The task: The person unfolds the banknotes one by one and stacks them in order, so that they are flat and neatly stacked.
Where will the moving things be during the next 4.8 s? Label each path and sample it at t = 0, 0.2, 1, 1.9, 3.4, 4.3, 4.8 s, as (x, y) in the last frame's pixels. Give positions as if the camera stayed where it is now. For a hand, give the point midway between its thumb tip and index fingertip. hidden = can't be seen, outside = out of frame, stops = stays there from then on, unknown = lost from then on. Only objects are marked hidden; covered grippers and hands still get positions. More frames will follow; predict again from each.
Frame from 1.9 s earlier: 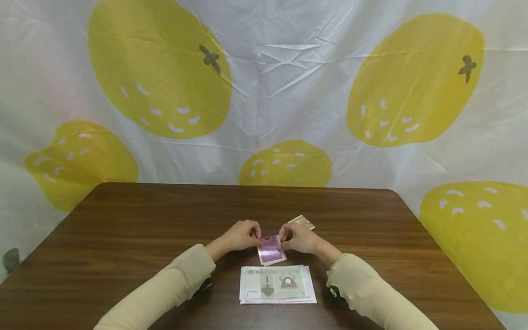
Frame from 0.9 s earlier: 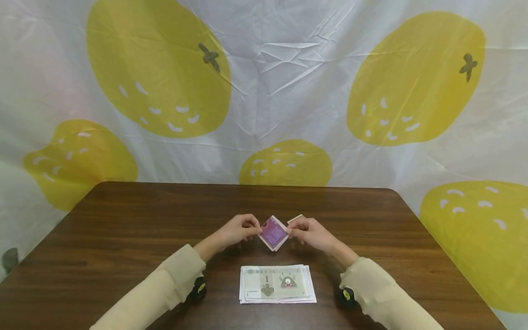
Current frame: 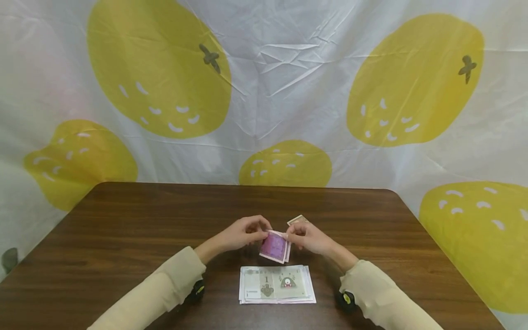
purple banknote: (275, 247) (276, 251) (273, 252) (274, 273) (275, 282) stops
left hand: (272, 229) (271, 233) (270, 236) (264, 255) (265, 258) (277, 223) (282, 219)
right hand: (288, 235) (287, 237) (290, 234) (295, 253) (297, 259) (317, 221) (316, 219)

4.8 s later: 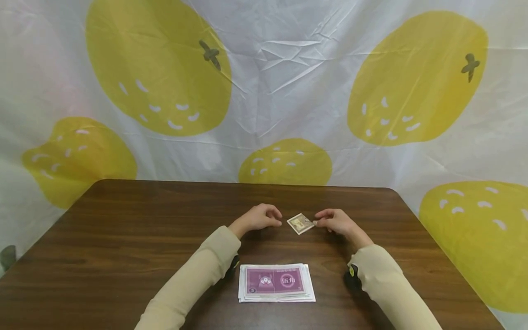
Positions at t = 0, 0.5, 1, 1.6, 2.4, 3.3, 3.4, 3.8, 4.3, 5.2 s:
brown banknote: (300, 224) (300, 224) (300, 228) (300, 232) (301, 233) (296, 218) (295, 216) (294, 216) (292, 225) (291, 235)
left hand: (282, 218) (288, 218) (290, 220) (293, 225) (292, 223) (284, 213) (283, 212) (283, 217) (286, 214) (283, 222)
right hand: (316, 217) (313, 219) (309, 222) (308, 225) (307, 224) (306, 216) (306, 216) (307, 214) (302, 221) (301, 226)

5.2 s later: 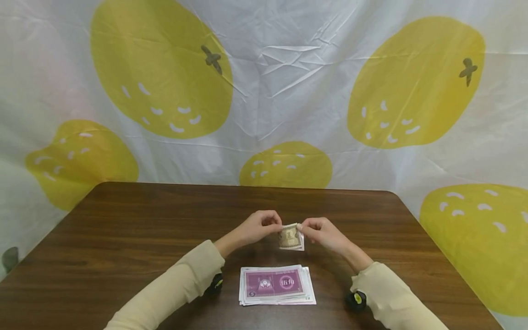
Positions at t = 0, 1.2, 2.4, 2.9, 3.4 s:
brown banknote: (291, 237) (276, 254) (274, 277) (273, 281) (273, 281)
left hand: (284, 224) (269, 239) (257, 263) (256, 265) (255, 268)
right hand: (301, 228) (297, 240) (295, 260) (295, 264) (295, 264)

